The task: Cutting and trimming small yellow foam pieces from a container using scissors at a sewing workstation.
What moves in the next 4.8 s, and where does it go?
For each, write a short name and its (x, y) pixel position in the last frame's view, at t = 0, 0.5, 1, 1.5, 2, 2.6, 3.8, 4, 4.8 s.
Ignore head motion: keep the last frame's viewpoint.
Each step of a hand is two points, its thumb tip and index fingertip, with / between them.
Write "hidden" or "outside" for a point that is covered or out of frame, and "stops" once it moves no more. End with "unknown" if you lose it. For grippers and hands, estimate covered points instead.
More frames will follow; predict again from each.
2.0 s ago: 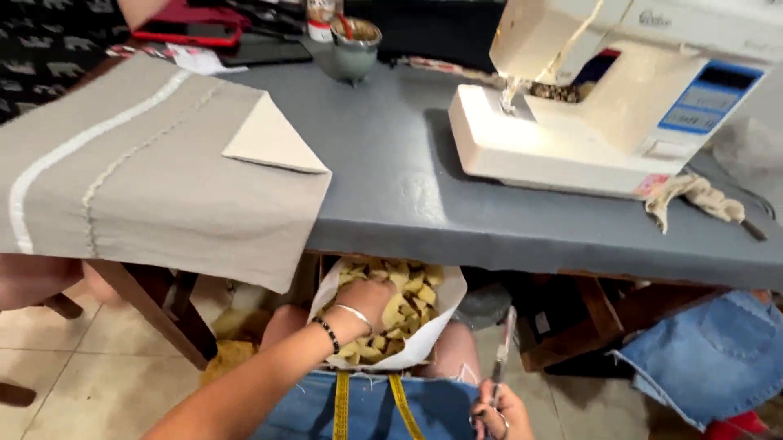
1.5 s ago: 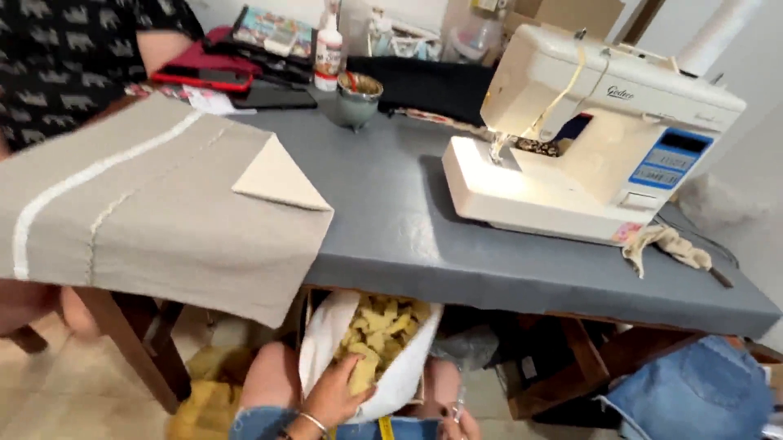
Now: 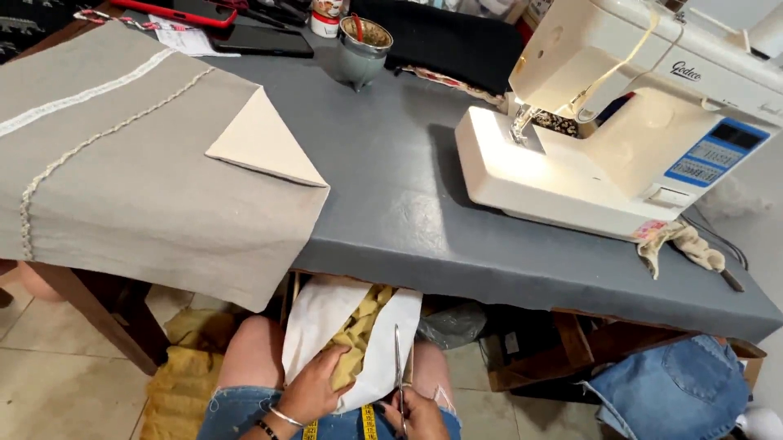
metal scissors: (399, 376) (399, 377) (397, 376) (398, 376) (398, 377) (397, 377) (447, 411) (368, 380) (389, 418)
yellow foam block: (347, 365) (346, 367) (344, 366) (345, 366) (345, 366) (345, 365) (323, 320) (327, 305) hidden
left hand: (354, 383)/(351, 347) (354, 384)/(351, 347) (352, 384)/(349, 345) (351, 384)/(350, 348) (351, 385)/(349, 348) (351, 385)/(349, 348) (347, 335)/(321, 304) (353, 317)/(323, 286) (370, 296)/(348, 311)
right hand: (381, 406)/(399, 412) (381, 406)/(398, 413) (381, 406)/(397, 411) (380, 404)/(398, 412) (380, 405)/(398, 413) (380, 405)/(398, 415) outside/(430, 417) (398, 398)/(379, 365) (408, 427)/(411, 428)

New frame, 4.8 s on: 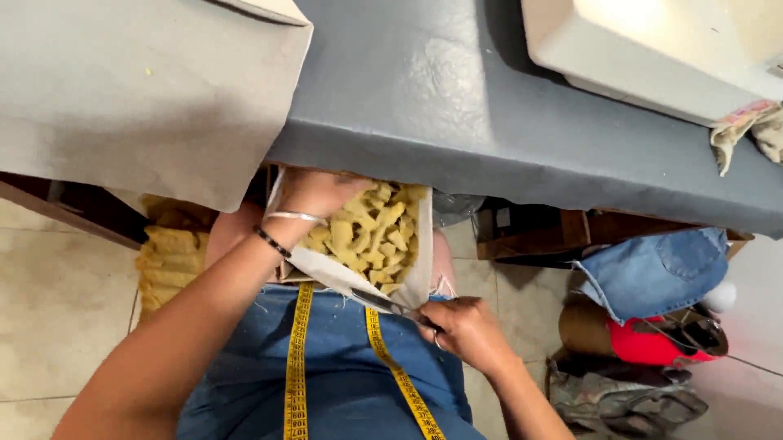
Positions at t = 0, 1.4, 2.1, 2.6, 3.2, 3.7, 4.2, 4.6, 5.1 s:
metal scissors: (399, 310) (433, 312) (425, 314) (399, 289) (405, 318) (393, 297) (403, 301) (392, 313) (387, 305)
yellow foam block: hidden (377, 204) (375, 287) (358, 267) (358, 273) (357, 269) (344, 271) (357, 283) (353, 269)
left hand: (377, 181)/(350, 199) (374, 228)/(383, 185) (381, 291)/(384, 262) (378, 298)/(355, 225) (364, 300)/(358, 247) (371, 294)/(356, 242) (352, 296)/(341, 245) (365, 300)/(364, 267) (359, 290)/(347, 248)
right hand: (419, 320)/(422, 321) (414, 345)/(425, 325) (417, 368)/(422, 325) (387, 332)/(413, 328) (398, 378)/(408, 346) (376, 346)/(402, 337) (404, 346)/(407, 345) (374, 371)/(398, 341) (375, 355)/(398, 347)

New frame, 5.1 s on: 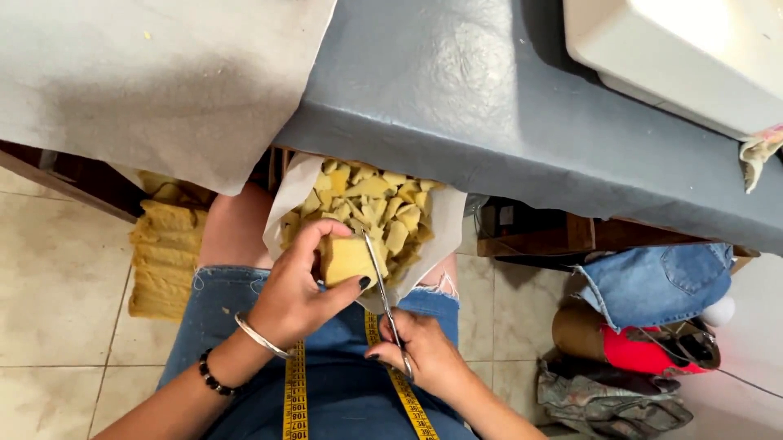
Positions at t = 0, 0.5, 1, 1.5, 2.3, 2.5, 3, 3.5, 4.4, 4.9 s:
metal scissors: (384, 299) (392, 295) (392, 307) (386, 287) (387, 294) (387, 292) (403, 280) (384, 296) (414, 288) (390, 302)
yellow foam block: (351, 260) (335, 252) (359, 269) (348, 255) (355, 259) (360, 256) (347, 251) (357, 262) (354, 246) (375, 270)
left hand: (357, 283)/(347, 238) (347, 279)/(337, 226) (359, 292)/(363, 250) (354, 271)/(352, 232) (356, 278)/(352, 227) (373, 287)/(356, 229) (337, 276)/(348, 219) (355, 288)/(367, 242) (354, 277)/(356, 221) (366, 293)/(378, 252)
right hand: (368, 350)/(393, 343) (390, 353)/(404, 346) (365, 368)/(398, 303) (368, 340)/(399, 329) (368, 344)/(399, 335) (366, 341)/(394, 330) (396, 340)/(412, 335) (363, 343)/(384, 331) (414, 327)/(394, 334) (377, 348)/(375, 314)

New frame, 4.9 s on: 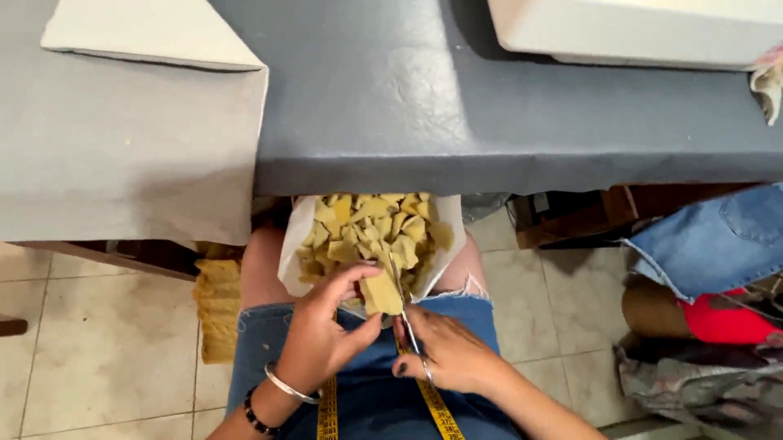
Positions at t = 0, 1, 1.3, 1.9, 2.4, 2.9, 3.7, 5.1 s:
metal scissors: (406, 318) (400, 314) (388, 298) (399, 303) (407, 301) (388, 303) (388, 306) (418, 301)
yellow foam block: (380, 291) (372, 285) (362, 276) (366, 285) (342, 266) (353, 274) (355, 276) (341, 267)
left hand: (377, 314)/(380, 274) (372, 310)/(369, 275) (357, 299)/(357, 264) (365, 298)/(366, 272) (340, 287)/(335, 251) (360, 302)/(350, 256) (352, 290)/(348, 260) (344, 299)/(333, 244)
right hand: (395, 364)/(398, 331) (391, 373)/(400, 340) (378, 351)/(397, 341) (388, 358)/(401, 340) (418, 349)/(411, 351) (379, 357)/(401, 348) (376, 359)/(400, 344) (420, 348)/(420, 345)

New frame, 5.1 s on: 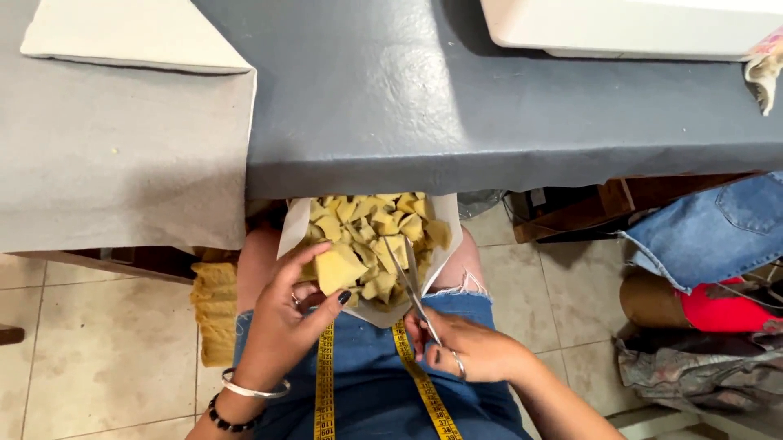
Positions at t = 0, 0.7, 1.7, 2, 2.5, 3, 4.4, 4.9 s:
metal scissors: (416, 301) (382, 305) (387, 302) (402, 300) (422, 295) (433, 309) (388, 307) (403, 306)
yellow foam block: (338, 268) (347, 275) (353, 278) (343, 272) (340, 273) (348, 270) (365, 282) (343, 274)
left hand: (342, 300)/(329, 245) (347, 288)/(350, 265) (346, 291)/(348, 263) (338, 291)/(341, 257) (341, 299)/(338, 271) (345, 296)/(333, 259) (354, 297)/(359, 271) (339, 292)/(342, 265)
right hand: (419, 348)/(419, 344) (372, 359)/(397, 339) (378, 354)/(393, 346) (407, 352)/(422, 351) (418, 365)/(435, 354) (449, 373)/(422, 353) (379, 366)/(399, 342) (408, 349)/(413, 352)

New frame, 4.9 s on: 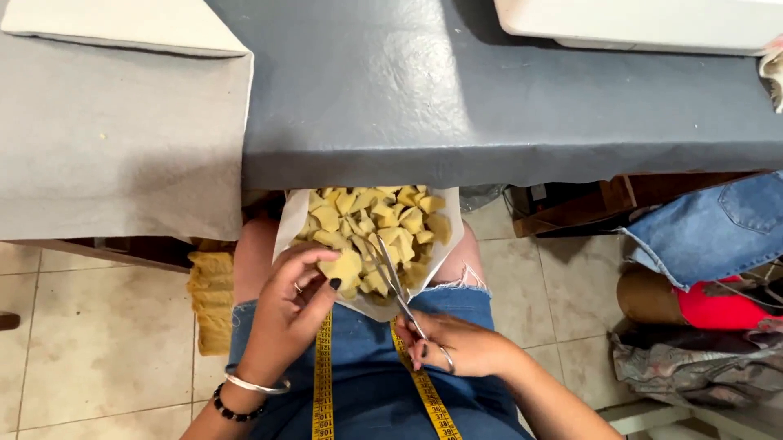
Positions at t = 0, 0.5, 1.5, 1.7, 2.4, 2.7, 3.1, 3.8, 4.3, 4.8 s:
metal scissors: (401, 301) (383, 302) (382, 302) (386, 297) (385, 303) (392, 292) (385, 305) (386, 312) (385, 293) (389, 315)
yellow foam block: (341, 268) (351, 273) (351, 272) (351, 273) (350, 268) (348, 265) (361, 269) (360, 275) hidden hidden
left hand: (337, 286)/(340, 258) (345, 281)/(347, 262) (348, 275)/(346, 257) (342, 276)/(344, 259) (350, 276)/(342, 256) (342, 279)/(336, 255) (357, 281)/(353, 264) (359, 282)/(357, 267) (338, 265)/(340, 255) (402, 281)/(417, 265)
right hand: (406, 345)/(410, 347) (375, 358)/(399, 341) (374, 358)/(397, 338) (378, 352)/(401, 343) (377, 356)/(402, 342) (398, 340)/(404, 339) (372, 364)/(395, 338) (382, 377)/(383, 332) (389, 348)/(399, 343) (401, 344)/(392, 308)

